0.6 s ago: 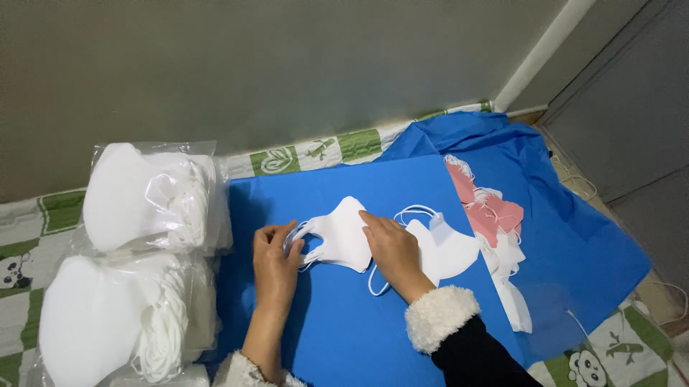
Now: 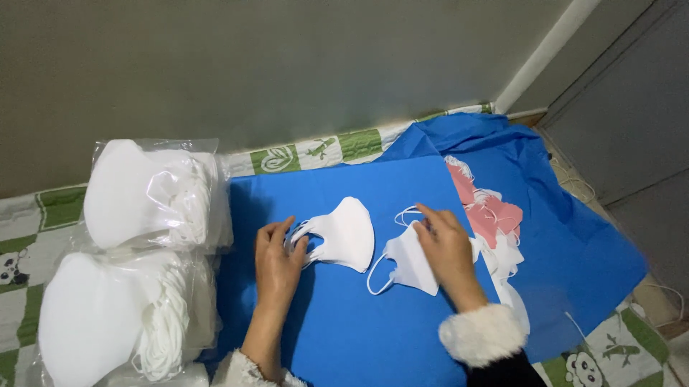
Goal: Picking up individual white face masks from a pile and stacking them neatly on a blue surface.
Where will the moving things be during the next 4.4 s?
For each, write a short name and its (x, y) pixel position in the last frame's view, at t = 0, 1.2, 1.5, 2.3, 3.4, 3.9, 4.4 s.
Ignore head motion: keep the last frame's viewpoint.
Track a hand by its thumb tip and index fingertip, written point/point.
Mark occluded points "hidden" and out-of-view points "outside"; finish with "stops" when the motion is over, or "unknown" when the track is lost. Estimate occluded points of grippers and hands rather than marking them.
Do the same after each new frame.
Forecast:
white face mask: (413, 259) (390, 263) (378, 254) (347, 231) stops
white face mask: (453, 247) (453, 247) (453, 247) (453, 247) (453, 247) (440, 248) (405, 275)
left hand: (304, 242)/(294, 221) (340, 255)/(343, 252) (325, 246)/(323, 239) (299, 235)/(298, 223) (306, 236)/(293, 218) (315, 234)/(304, 214) (358, 269)/(364, 262)
right hand: (412, 228)/(416, 208) (418, 261)/(416, 252) (404, 249)/(401, 249) (371, 224)/(371, 207) (455, 254)/(487, 236) (456, 250)/(463, 240) (421, 262)/(422, 241)

